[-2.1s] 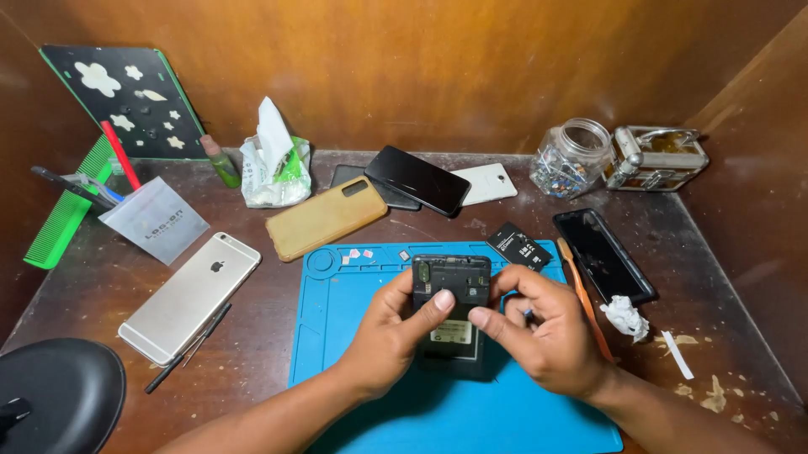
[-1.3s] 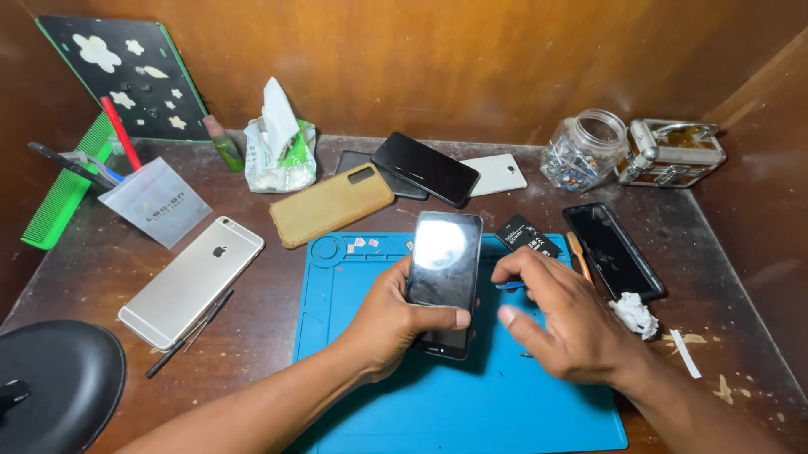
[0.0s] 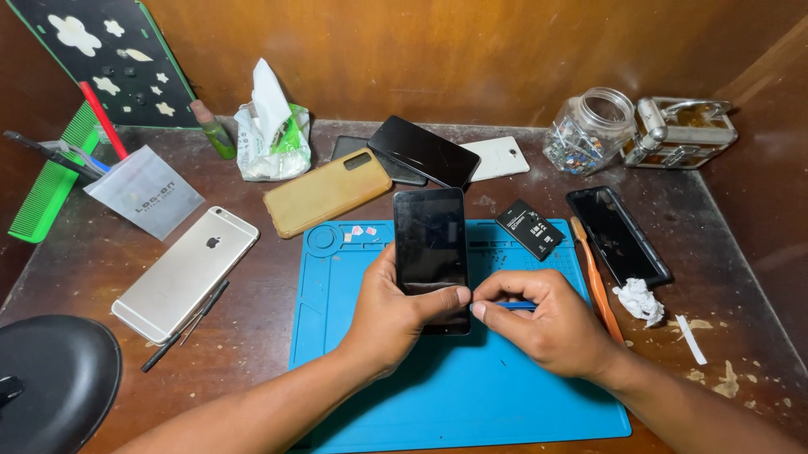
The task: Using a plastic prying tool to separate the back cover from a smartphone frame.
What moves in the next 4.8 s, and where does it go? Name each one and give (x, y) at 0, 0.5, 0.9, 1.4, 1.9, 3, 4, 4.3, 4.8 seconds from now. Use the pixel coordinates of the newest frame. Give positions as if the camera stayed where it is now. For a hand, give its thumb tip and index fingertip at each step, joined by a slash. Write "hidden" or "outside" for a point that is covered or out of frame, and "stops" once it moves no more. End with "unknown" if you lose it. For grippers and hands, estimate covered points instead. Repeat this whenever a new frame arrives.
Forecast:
black smartphone: (432, 261) (433, 264) (434, 264) (442, 265) (443, 270) (437, 278) (441, 288) stops
left hand: (470, 294)/(446, 252) (469, 294)/(446, 254) (468, 297)/(446, 254) (478, 300)/(455, 256) (479, 302)/(458, 259) (471, 297)/(449, 294) (473, 307)/(454, 298) (482, 305)/(445, 302) (478, 290)/(449, 296)
right hand: (475, 306)/(466, 311) (476, 306)/(469, 315) (479, 304)/(474, 316) (484, 310)/(485, 322) (484, 306)/(483, 316) (482, 299)/(480, 309) (480, 309)/(481, 319) (475, 303)/(480, 319) (483, 286)/(485, 300)

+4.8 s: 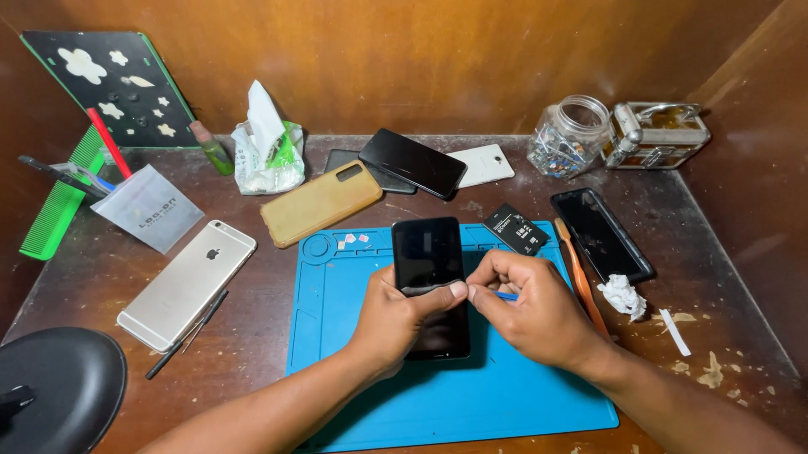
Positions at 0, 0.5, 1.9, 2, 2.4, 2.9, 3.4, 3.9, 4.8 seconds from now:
black smartphone: (431, 286) (445, 301) (433, 325) (432, 325) (433, 323) (426, 305) (418, 292) (411, 280) (398, 259)
blue plastic pry tool: (504, 295) (521, 266) (518, 275) (517, 274) (516, 279) (502, 301) (495, 316) (492, 323) (487, 295)
left hand: (463, 289)/(436, 296) (477, 311)/(456, 301) (466, 282)/(461, 273) (468, 280)/(463, 271) (461, 277)/(458, 273) (442, 257)/(437, 257) (430, 236)/(422, 248) (408, 222)/(403, 239) (377, 204)/(384, 207)
right hand: (468, 286)/(470, 299) (483, 262)/(486, 269) (491, 273)/(481, 287) (491, 274)/(483, 288) (483, 274)/(477, 287) (472, 297)/(453, 284) (465, 319)/(446, 293) (455, 321)/(457, 340) (454, 292)/(454, 308)

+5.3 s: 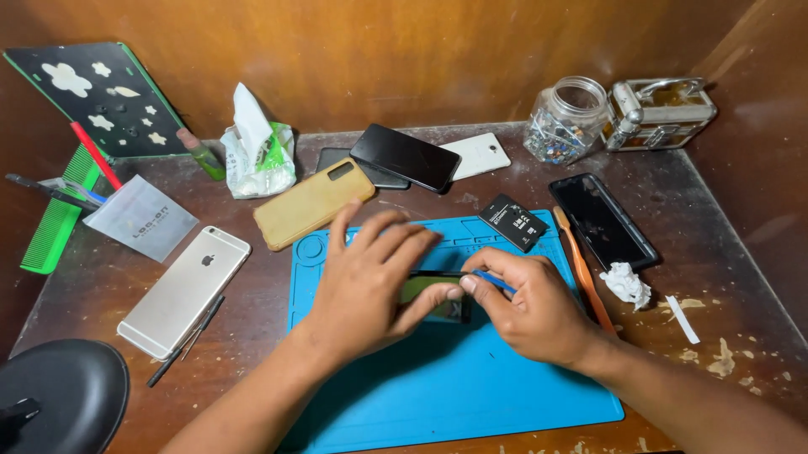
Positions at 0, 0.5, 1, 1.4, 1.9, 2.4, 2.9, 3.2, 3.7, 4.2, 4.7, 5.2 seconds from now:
black smartphone: (410, 296) (406, 288) (407, 288) (410, 284) (412, 286) (408, 276) (407, 282) (407, 283) (405, 283) (406, 281) (406, 284) (404, 289)
left hand: (452, 287)/(439, 238) (434, 275)/(416, 269) (435, 273)/(415, 269) (449, 288)/(415, 266) (460, 288)/(416, 276) (453, 274)/(408, 262) (445, 291)/(414, 279) (441, 293)/(413, 281) stops
right hand: (472, 282)/(460, 294) (481, 270)/(467, 282) (469, 265)/(454, 271) (468, 261)/(453, 264) (470, 269)/(456, 275) (471, 266)/(463, 261) (467, 266)/(458, 271) (464, 270)/(453, 271) (468, 275)/(460, 278) (466, 271)/(454, 276) (466, 275)/(454, 278) (464, 280)/(447, 281)

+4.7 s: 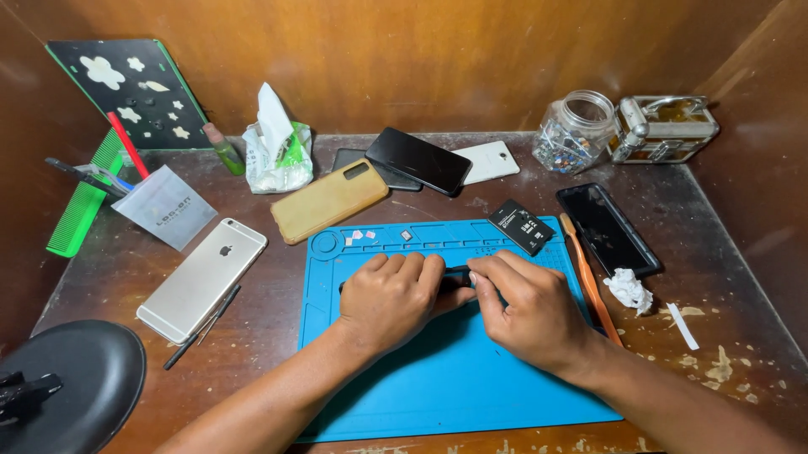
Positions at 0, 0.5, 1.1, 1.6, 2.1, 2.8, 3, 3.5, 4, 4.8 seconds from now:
black smartphone: (417, 280) (416, 284) (419, 285) (413, 285) (421, 286) (431, 299) (432, 301) (434, 306) (440, 313) (441, 302)
blue plastic pry tool: hidden hidden hidden hidden (535, 239) (503, 253) (504, 251) (503, 254) (515, 253) (508, 263)
left hand: (448, 284)/(426, 280) (452, 285)/(429, 282) (453, 285)/(427, 282) (470, 291)/(428, 284) (426, 215)/(429, 243) (456, 239)/(438, 246) (455, 242)/(439, 250) (461, 251)/(450, 257) (476, 267)/(463, 265) (483, 251)/(468, 264)
right hand: (477, 273)/(464, 275) (475, 277)/(458, 277) (484, 279)/(462, 274) (491, 259)/(474, 256) (510, 251)/(510, 235) (474, 250)/(481, 247) (474, 250)/(481, 243) (473, 255)/(470, 244) (477, 255)/(477, 254) (466, 268)/(474, 263)

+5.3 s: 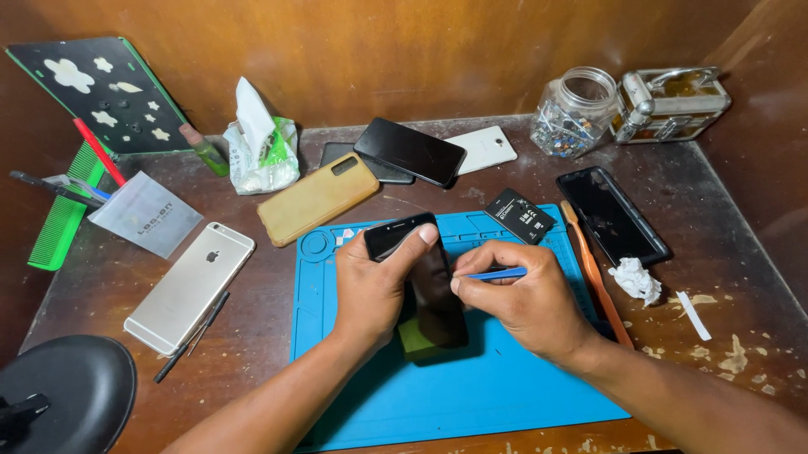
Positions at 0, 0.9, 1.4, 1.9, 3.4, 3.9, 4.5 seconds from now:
black smartphone: (420, 286) (414, 274) (402, 260) (397, 248) (424, 275) (422, 273) (419, 270)
blue plastic pry tool: (492, 274) (496, 275) (493, 278) (506, 270) stops
left hand: (430, 233)/(417, 241) (457, 258)/(412, 232) (438, 241)/(406, 224) (425, 226)/(405, 208) (459, 274)/(444, 273) (458, 270)/(441, 267) (453, 264)/(437, 264)
right hand: (452, 285)/(458, 277) (461, 291)/(460, 282) (460, 298)/(458, 289) (471, 283)/(470, 276) (482, 269)/(489, 277) (485, 265)/(485, 270) (479, 263)/(483, 267)

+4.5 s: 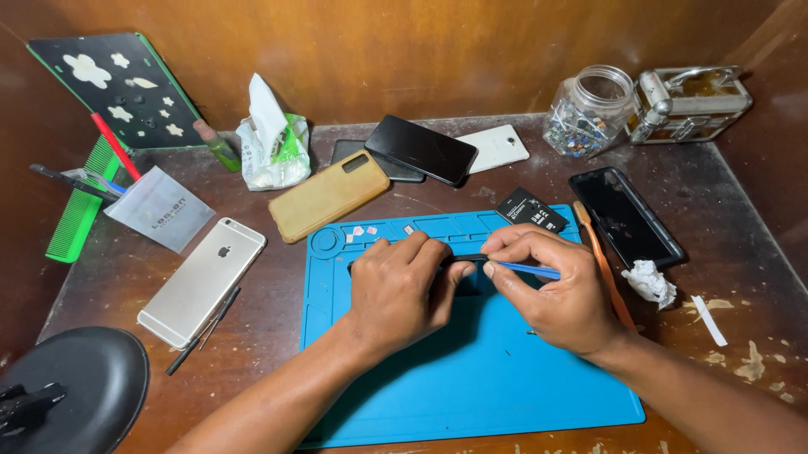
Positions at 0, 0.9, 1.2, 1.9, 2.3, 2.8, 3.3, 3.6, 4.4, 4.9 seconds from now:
black smartphone: (429, 266) (444, 262) (452, 268) (443, 266) (444, 264) (447, 266) (437, 262) (430, 260) (429, 276) (430, 281)
blue plastic pry tool: (523, 269) (530, 275) (525, 290) (527, 279) (536, 273) (546, 267) (534, 268) (511, 272) (515, 241) (515, 252)
left hand: (464, 260)/(448, 260) (467, 254)/(448, 249) (473, 273)/(455, 265) (455, 256)/(438, 258) (450, 251)/(436, 257) (441, 248)/(436, 255) (467, 254)/(428, 254) (456, 243)/(423, 249) (465, 238)/(442, 225) (469, 245)/(442, 242)
right hand: (491, 259)/(495, 264) (494, 259)/(499, 263) (493, 281)/(497, 281) (490, 271)/(493, 274) (493, 268)/(499, 276) (501, 262)/(509, 270) (490, 262)/(493, 267) (473, 268)/(481, 274) (485, 237)/(475, 230) (481, 243)/(475, 239)

